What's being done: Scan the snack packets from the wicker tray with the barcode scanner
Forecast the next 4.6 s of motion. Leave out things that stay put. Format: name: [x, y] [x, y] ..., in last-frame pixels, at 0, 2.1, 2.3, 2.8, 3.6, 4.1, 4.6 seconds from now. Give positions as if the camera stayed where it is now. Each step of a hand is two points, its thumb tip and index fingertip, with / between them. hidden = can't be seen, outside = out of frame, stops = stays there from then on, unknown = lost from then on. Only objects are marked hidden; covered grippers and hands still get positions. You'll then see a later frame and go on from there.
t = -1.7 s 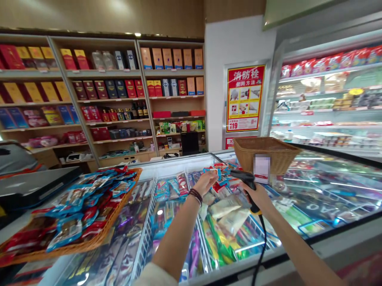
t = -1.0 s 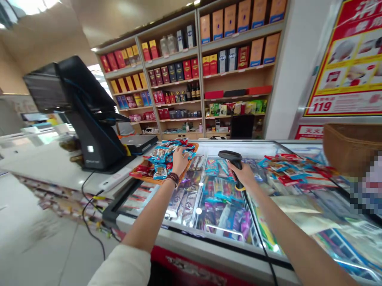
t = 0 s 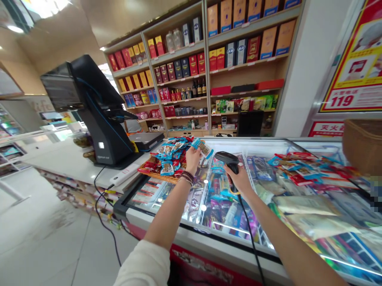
black barcode scanner: [229, 161] [340, 169] [287, 157] [226, 157] [236, 156] [248, 159] [239, 161]
blue snack packet: [203, 149] [290, 160] hidden hidden hidden hidden hidden
blue snack packet: hidden hidden hidden [170, 154] [202, 144] [215, 160] [215, 159]
left hand: [201, 147]/[201, 147] [278, 160]/[280, 157] [233, 151]/[234, 147] [177, 157]/[169, 151] [204, 148]/[203, 149] [213, 155]/[218, 166] [220, 164]/[219, 162]
right hand: [223, 165]/[228, 171] [315, 167]/[325, 178] [276, 158]/[284, 166] [221, 160]/[226, 166] [230, 159]/[234, 164] [240, 161]/[246, 169] [234, 166]/[240, 172]

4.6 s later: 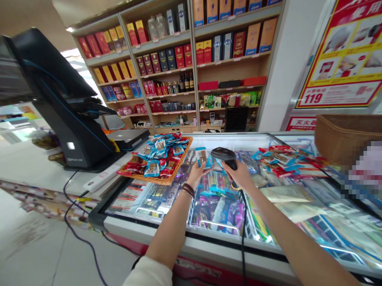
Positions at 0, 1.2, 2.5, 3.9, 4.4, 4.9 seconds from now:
black barcode scanner: [226, 157] [218, 163] [217, 164] [323, 158] [272, 152] [207, 157]
blue snack packet: [202, 156] [204, 156] [200, 159] [263, 155] hidden hidden
left hand: [208, 161]/[207, 159] [205, 164]/[204, 162] [196, 166]/[196, 161] [267, 159]/[263, 155] unknown
right hand: [221, 163]/[227, 168] [219, 170]/[222, 169] [220, 172]/[222, 167] [316, 164]/[319, 171] [265, 157]/[271, 165] [205, 163]/[209, 166]

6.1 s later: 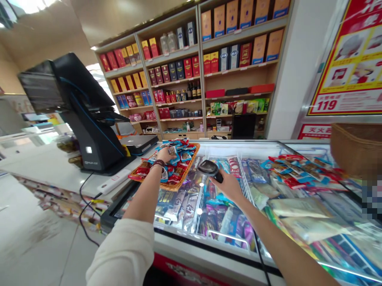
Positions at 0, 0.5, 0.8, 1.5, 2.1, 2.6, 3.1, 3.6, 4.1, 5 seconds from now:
black barcode scanner: [211, 170] [236, 163] [247, 165] [232, 175] [272, 166] [364, 175] [254, 163] [211, 168] [208, 172] [229, 165]
blue snack packet: [171, 151] [207, 154] [219, 163] [213, 162] [232, 164] [306, 165] hidden hidden hidden hidden
blue snack packet: hidden hidden hidden hidden hidden hidden hidden hidden [160, 158] [201, 156]
left hand: [177, 157]/[171, 152] [201, 151]/[201, 153] [214, 163]/[213, 163] [211, 166]/[210, 165] [228, 166]/[228, 165] [291, 162]/[287, 158] [206, 155]/[206, 148] [171, 166]/[160, 158] [166, 161]/[160, 157] [199, 159]/[198, 160]
right hand: [211, 178]/[214, 176] [232, 171]/[237, 178] [242, 173]/[247, 179] [233, 183]/[236, 184] [270, 173]/[275, 180] [351, 181]/[360, 193] [251, 169]/[257, 175] [210, 175]/[213, 176] [208, 179]/[210, 178] [225, 172]/[231, 179]

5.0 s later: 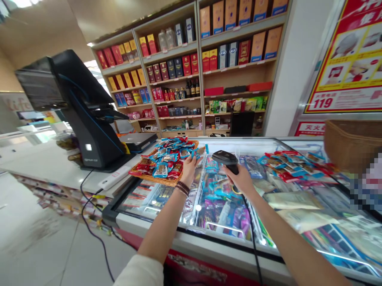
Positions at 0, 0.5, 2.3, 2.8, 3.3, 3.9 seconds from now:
black barcode scanner: [227, 160] [226, 162] [339, 171] [253, 155] [233, 163] [223, 171]
blue snack packet: [200, 153] [203, 162] hidden hidden hidden hidden
blue snack packet: hidden [224, 191] [224, 191] [224, 191] [216, 178] [208, 165]
left hand: [197, 155]/[197, 156] [207, 167]/[199, 157] unknown
right hand: [222, 167]/[228, 173] [223, 168]/[226, 173] [324, 172]/[334, 185] [249, 159]/[254, 167] [230, 170]/[235, 175] [224, 179]/[225, 176]

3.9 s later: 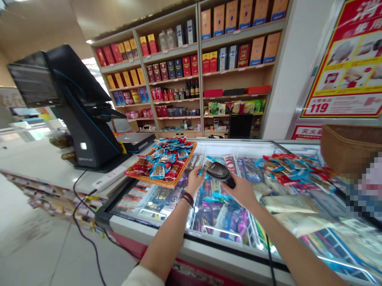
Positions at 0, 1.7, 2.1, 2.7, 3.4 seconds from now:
black barcode scanner: [221, 173] [356, 179] [282, 170] [214, 161] [225, 162]
blue snack packet: [206, 166] [282, 165] hidden hidden hidden
blue snack packet: hidden hidden hidden [167, 160] [197, 154]
left hand: [205, 173]/[205, 165] [280, 173]/[282, 163] [216, 159]/[220, 154] [169, 166]/[169, 159] [206, 160]/[203, 156]
right hand: [222, 181]/[224, 178] [348, 185]/[356, 199] unknown

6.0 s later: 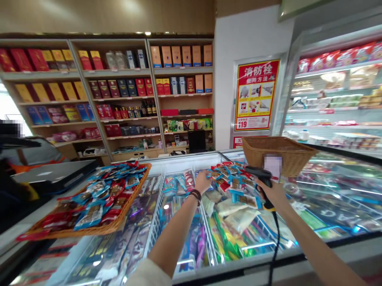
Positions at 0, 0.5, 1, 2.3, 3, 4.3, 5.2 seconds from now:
black barcode scanner: [261, 176] [196, 168] [168, 186] [180, 193] [223, 166] [178, 173] [167, 184]
blue snack packet: hidden hidden [98, 212] [164, 189] [188, 173] hidden hidden
left hand: [212, 180]/[211, 175] [118, 185]/[114, 178] [102, 217]/[94, 210] [160, 193]/[161, 192] [188, 177]/[188, 177] [106, 193]/[96, 190] [103, 188]/[99, 184]
right hand: [252, 178]/[260, 187] [191, 173]/[196, 178] [163, 193]/[171, 198] [183, 200]/[185, 199] [221, 172]/[228, 177] [175, 178]/[179, 183] [165, 192]/[170, 191]

